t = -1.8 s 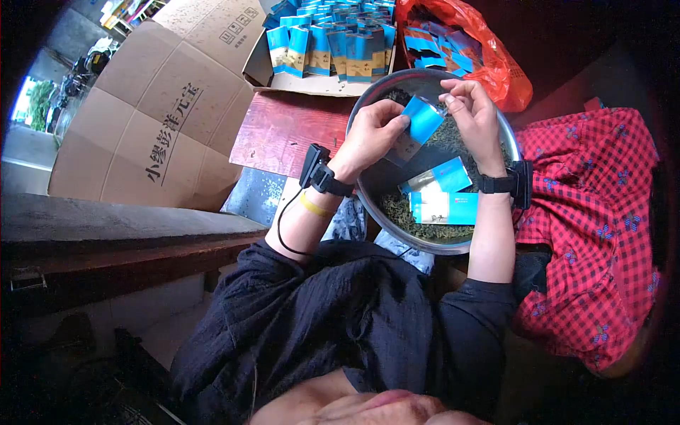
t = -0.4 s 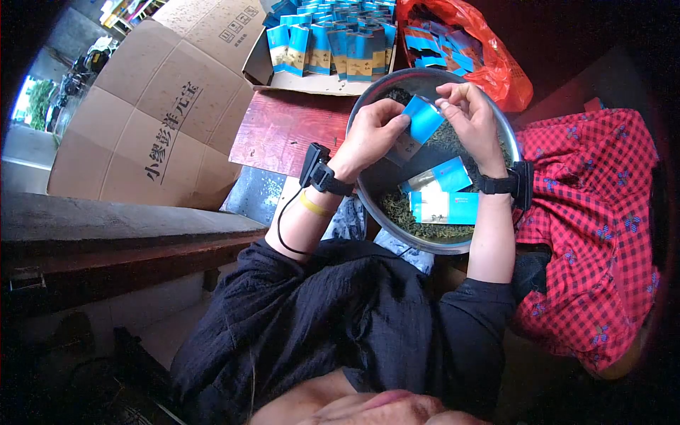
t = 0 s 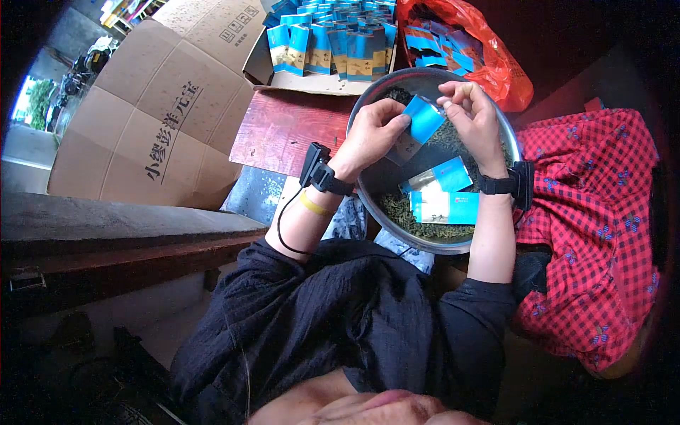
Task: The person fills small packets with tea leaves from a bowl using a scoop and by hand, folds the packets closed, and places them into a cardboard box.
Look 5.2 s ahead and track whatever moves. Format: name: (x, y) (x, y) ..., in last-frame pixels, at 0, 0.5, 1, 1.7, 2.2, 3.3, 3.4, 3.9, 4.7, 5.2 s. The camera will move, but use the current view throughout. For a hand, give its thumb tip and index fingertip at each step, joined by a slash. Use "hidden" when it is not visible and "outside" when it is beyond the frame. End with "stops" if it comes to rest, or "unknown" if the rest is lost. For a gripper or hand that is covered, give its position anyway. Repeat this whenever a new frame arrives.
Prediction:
right hand: (448, 103)/(453, 102) (447, 103)/(454, 103) (448, 103)/(455, 103) (451, 100)/(456, 100) (447, 101)/(450, 97) (451, 100)/(454, 97) (449, 98)/(448, 92) (431, 111)/(432, 99) (429, 118)/(436, 114) (420, 139)/(418, 131)

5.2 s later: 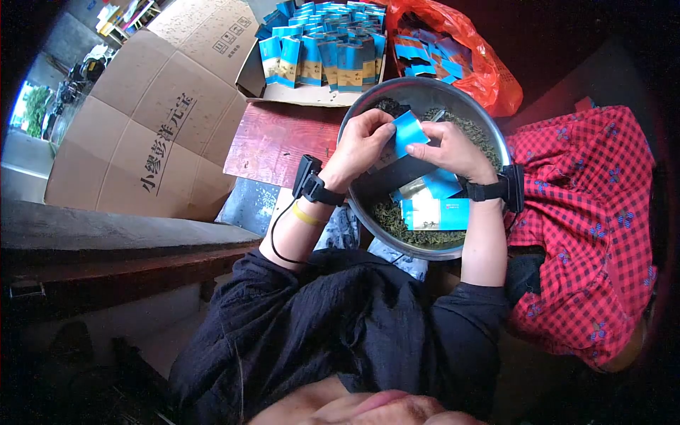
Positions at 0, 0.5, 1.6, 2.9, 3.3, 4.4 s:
blue tea packet: (401, 140) (401, 140) (390, 137) (385, 140) (386, 139) hidden
clear plastic scoop: (436, 116) (436, 116) hidden hidden hidden (402, 126)
left hand: (393, 126)/(395, 127) (392, 126)/(396, 127) (394, 125)/(396, 126) (398, 118)/(397, 118) (389, 112)/(392, 107) (311, 23)/(331, 15)
right hand: (409, 149)/(408, 141) (407, 146)/(406, 138) (408, 120)/(409, 116) (398, 131)/(397, 114) (398, 130)/(402, 128) (422, 112)/(414, 108)

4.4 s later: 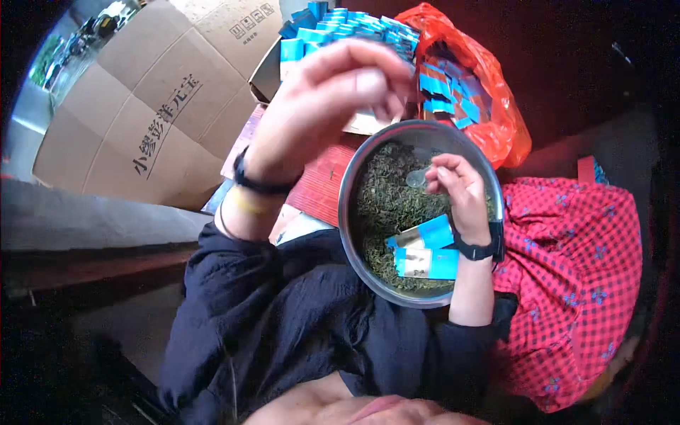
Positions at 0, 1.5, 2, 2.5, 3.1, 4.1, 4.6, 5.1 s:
blue tea packet: (423, 234) (423, 234) (420, 242) (412, 188) (415, 189) (410, 177) (412, 197) (411, 177)
clear plastic scoop: (418, 177) (415, 181) hidden hidden (437, 198) (425, 203) (425, 212) (430, 189)
left hand: (375, 80)/(397, 70) outside (411, 245)/(419, 226) (408, 182)/(405, 181) (419, 215)/(418, 175) (421, 200)/(416, 168) (411, 220)/(417, 184) (411, 194)/(412, 166)
right hand: (441, 169)/(434, 161) (420, 188)/(425, 176) (419, 182)/(423, 176) (445, 168)/(438, 158) (430, 177)/(425, 185) (427, 176)/(417, 189) (413, 194)/(410, 195) (437, 173)/(439, 158)

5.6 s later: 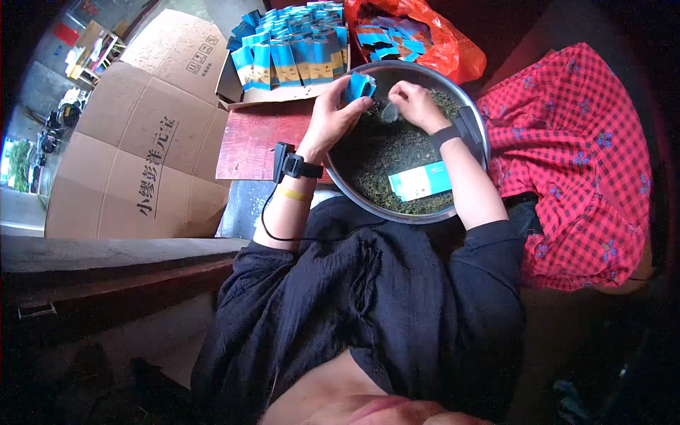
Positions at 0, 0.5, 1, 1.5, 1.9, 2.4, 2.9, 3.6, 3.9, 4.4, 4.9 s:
blue tea packet: (358, 89) (368, 98) (370, 99) (375, 103) (371, 101) stops
clear plastic scoop: (389, 113) (400, 99) (411, 85) (394, 89) (384, 87) (388, 93) (392, 98) (385, 85) (384, 85) stops
left hand: (369, 102)/(359, 79) (378, 113)/(365, 88) (379, 115)/(365, 87) (381, 122)/(365, 90) stops
right hand: (392, 95)/(394, 94) (390, 105)/(390, 106) (418, 66)/(413, 75) (403, 70)/(398, 78) (396, 77)/(399, 75) (387, 97)/(387, 96) (406, 72)/(402, 82) (404, 75)/(405, 74) (427, 61)/(422, 65) (403, 76)/(402, 86) (408, 73)/(408, 73)

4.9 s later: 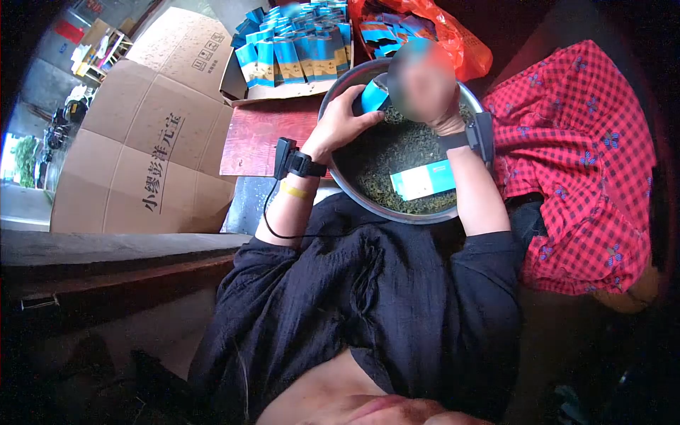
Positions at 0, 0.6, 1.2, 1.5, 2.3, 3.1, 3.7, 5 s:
blue tea packet: (372, 98) (369, 97) (372, 98) (349, 58) hidden hidden hidden hidden
blue tea packet: (423, 180) (423, 180) (423, 180) (423, 180) (423, 180) (392, 103) (370, 90) (376, 100)
clear plastic scoop: (381, 81) (397, 118) stops
left hand: (381, 118)/(367, 89) (382, 116)/(368, 88) (370, 97)/(371, 91) (323, 56)/(328, 50) (394, 100)/(395, 93) (388, 126)/(385, 103) (379, 104)/(370, 96) (385, 113)/(373, 98)
right hand: (409, 69)/(410, 70) (414, 71)/(412, 69) (392, 97)/(387, 86) (394, 77)/(390, 54) (407, 71)/(401, 56) (411, 71)/(402, 71) (388, 80)/(381, 70) (382, 93)/(374, 93)

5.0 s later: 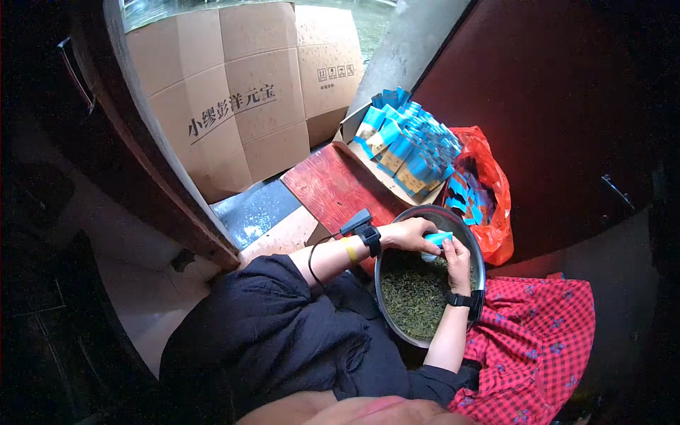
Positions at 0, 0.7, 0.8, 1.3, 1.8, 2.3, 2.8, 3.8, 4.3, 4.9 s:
right hand: (446, 239)/(438, 234) (452, 236)/(439, 234) (456, 235)/(439, 234) (441, 248)/(447, 242) (431, 254)/(439, 246) (430, 246)/(434, 244) (426, 253)/(430, 254) (448, 245)/(449, 245) (444, 246)/(443, 241) (438, 244)/(434, 242)

